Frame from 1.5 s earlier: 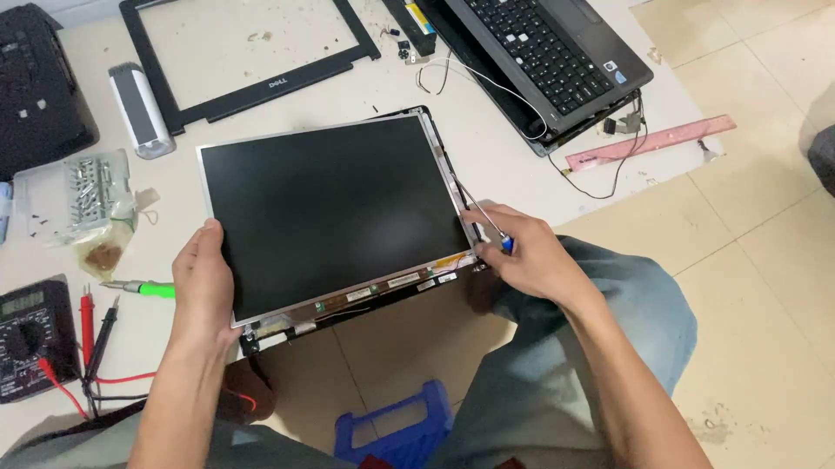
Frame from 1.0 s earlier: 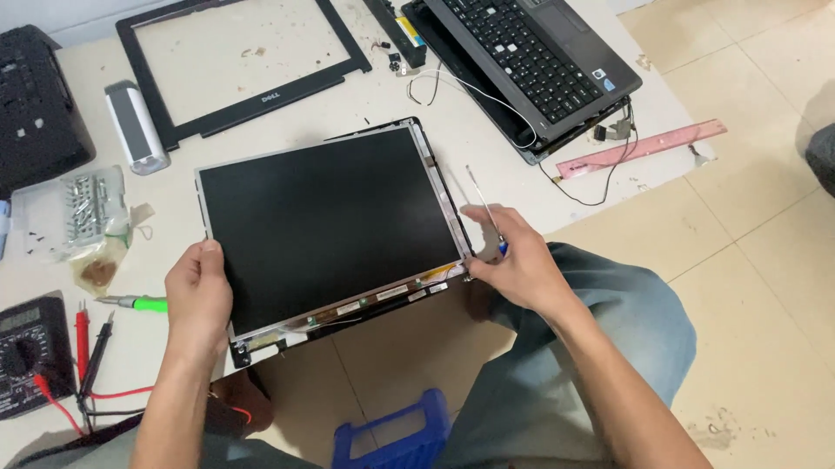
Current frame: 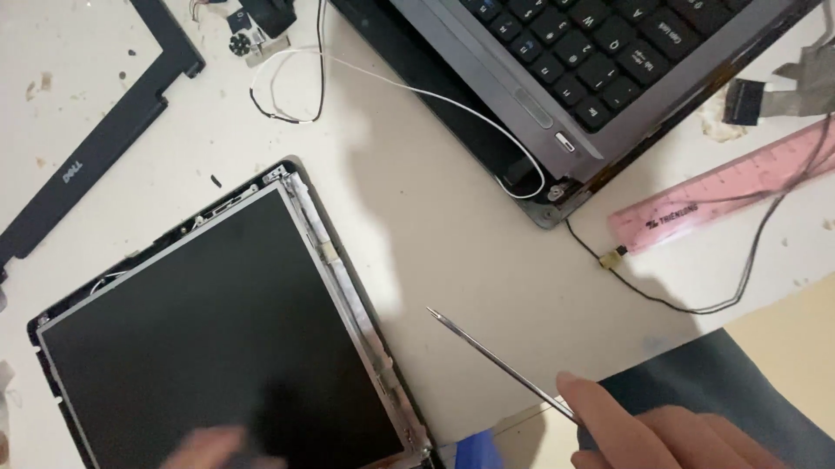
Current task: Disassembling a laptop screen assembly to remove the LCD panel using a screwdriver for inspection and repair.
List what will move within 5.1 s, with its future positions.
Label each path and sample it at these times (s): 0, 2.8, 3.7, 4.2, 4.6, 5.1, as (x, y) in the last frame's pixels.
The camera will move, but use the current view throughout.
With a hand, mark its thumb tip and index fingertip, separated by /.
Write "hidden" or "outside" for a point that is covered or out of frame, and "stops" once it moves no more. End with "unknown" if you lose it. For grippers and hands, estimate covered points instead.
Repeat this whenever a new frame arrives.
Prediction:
laptop LCD screen assembly: (222, 352) (211, 354) (223, 378) outside outside outside
blue-handled screwdriver: (574, 418) (552, 442) (419, 421) outside outside outside
metal screwdriver shaft: (498, 363) (469, 408) (347, 346) (370, 407) outside outside
left hand: (291, 428)/(247, 394) (297, 403)/(303, 363) (354, 457)/(364, 435) outside outside outside
right hand: (588, 440)/(563, 378) (560, 460)/(545, 408) (361, 420)/(381, 405) outside outside outside

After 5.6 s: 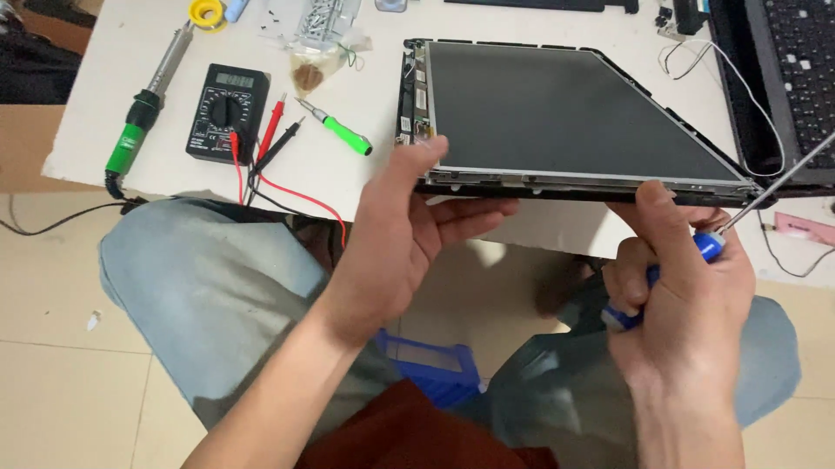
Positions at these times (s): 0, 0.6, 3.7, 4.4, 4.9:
laptop LCD screen assembly: (555, 120) (562, 121) (521, 126) (515, 132) (515, 132)
blue-handled screwdriver: (705, 246) (724, 251) hidden (481, 406) (470, 425)
metal screwdriver shaft: (778, 182) (808, 180) hidden (480, 323) (459, 318)
left hand: (440, 143)/(489, 144) (510, 185)/(528, 185) (444, 237)/(458, 222) (438, 277)/(443, 279) (411, 235)/(417, 261)
right hand: (651, 183)/(673, 236) (672, 191)/(696, 234) unknown

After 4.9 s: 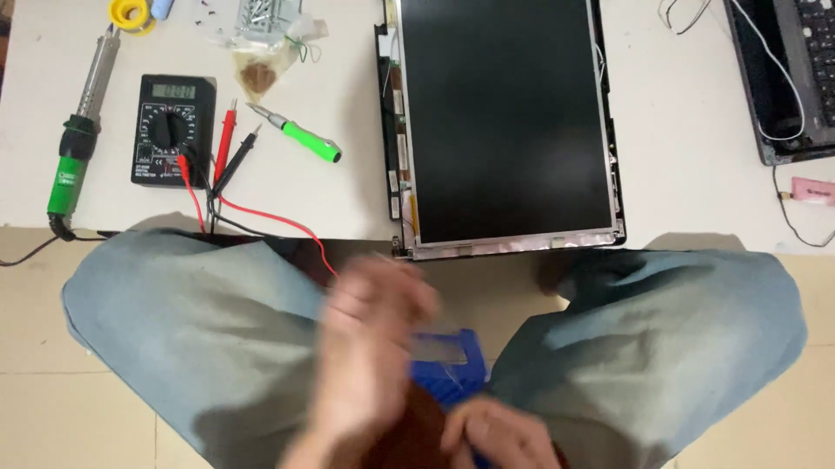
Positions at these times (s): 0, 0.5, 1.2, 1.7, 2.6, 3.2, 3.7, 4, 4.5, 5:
laptop LCD screen assembly: (502, 115) (502, 115) (502, 115) (502, 115) (502, 115) (502, 115) (502, 115) (506, 120) (516, 130) (542, 132)
blue-handled screwdriver: (478, 449) (498, 424) (506, 417) (493, 411) (487, 423) (516, 451) (498, 458) (492, 405) (486, 420) (538, 452)
metal screwdriver shaft: (456, 344) (414, 359) (412, 368) (407, 372) (405, 380) (449, 425) (452, 432) (466, 343) (478, 329) (521, 335)
left hand: (392, 268)/(401, 298) (454, 377)/(472, 370) (442, 381)/(462, 383) (449, 394)/(455, 392) (454, 401)/(430, 414) (444, 443)/(407, 431) (447, 439)/(429, 419) (406, 240)/(410, 231) (428, 232)/(429, 243) (446, 208)/(464, 214)
right hand: (465, 417)/(444, 433) (495, 420)/(491, 376) (490, 430)/(484, 385) (483, 424)/(479, 380) (471, 435)/(459, 392) (491, 466)/(478, 421) (471, 456)/(456, 438) (491, 397)/(468, 391) (488, 429)/(468, 387) (555, 450)/(527, 387)

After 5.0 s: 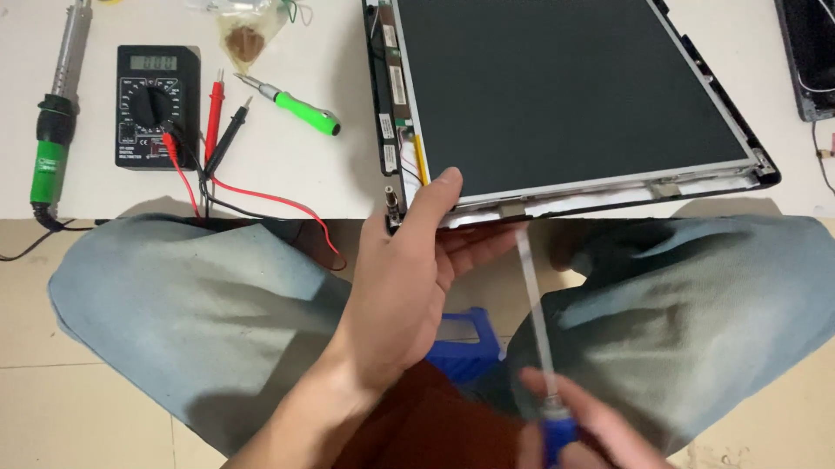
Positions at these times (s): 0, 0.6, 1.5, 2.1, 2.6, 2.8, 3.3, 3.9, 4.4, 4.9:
laptop LCD screen assembly: (561, 81) (555, 84) (526, 91) (495, 97) (498, 101) (498, 100) (500, 96) (496, 76) (498, 49) (498, 49)
blue-handled screwdriver: (558, 430) (580, 405) (564, 395) (510, 358) (499, 357) (499, 349) (497, 348) (476, 330) (472, 307) (472, 295)
metal screwdriver shaft: (536, 310) (553, 287) (533, 294) (491, 281) (486, 282) (485, 279) (488, 275) (474, 247) (468, 222) (468, 224)
left hand: (455, 172)/(476, 179) (460, 178)/(472, 177) (446, 200)/(446, 205) (440, 227)/(459, 235) (467, 223)/(477, 221) (469, 221)/(479, 221) (490, 263)/(488, 254) (476, 232)/(477, 222) (475, 231)/(475, 239) (454, 186)/(462, 161)
right hand: (578, 429)/(545, 364) (590, 417)/(556, 351) (566, 392)/(528, 347) (508, 344)/(488, 313) (493, 349)/(481, 332) (482, 345)/(490, 327) (483, 350)/(474, 336) (486, 349)/(461, 346) (485, 329)/(466, 320) (467, 325)/(471, 314)

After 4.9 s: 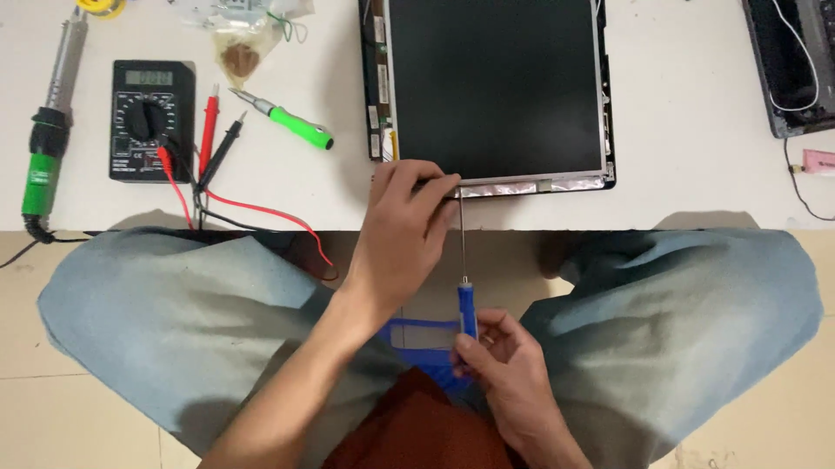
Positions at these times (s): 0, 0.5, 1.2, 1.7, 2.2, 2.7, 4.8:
blue-handled screwdriver: (466, 305) (465, 327) (456, 325) (461, 313) (453, 309) (458, 312) hidden
left hand: (449, 199)/(456, 176) (473, 279)/(474, 283) (466, 270)/(468, 286) (471, 258)/(470, 258) (462, 243)/(479, 247) (464, 242)/(477, 243) (399, 174)/(417, 179)
right hand: (461, 334)/(466, 323) (472, 320)/(459, 310) (464, 329)/(458, 319) (450, 338)/(460, 313) (458, 341)/(452, 331) (473, 333)/(447, 328) unknown

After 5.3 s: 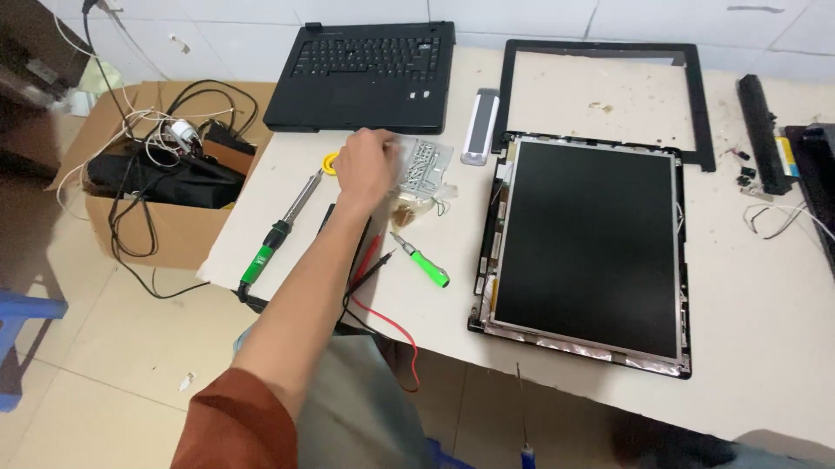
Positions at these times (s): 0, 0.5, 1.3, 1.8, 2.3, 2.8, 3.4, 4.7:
blue-handled screwdriver: hidden (530, 465) (515, 464) (497, 454) (489, 448) (480, 451) (489, 450) (489, 440)
metal screwdriver shaft: hidden (533, 402) (520, 386) (500, 375) (497, 373) (494, 374) (496, 373) (499, 365)
left hand: (391, 148)/(394, 137) (418, 207)/(427, 198) (504, 330)/(509, 314) (496, 332)/(489, 334) (495, 335)/(489, 334) (496, 333)/(490, 333) (498, 334)/(494, 331) (500, 425)/(502, 405)

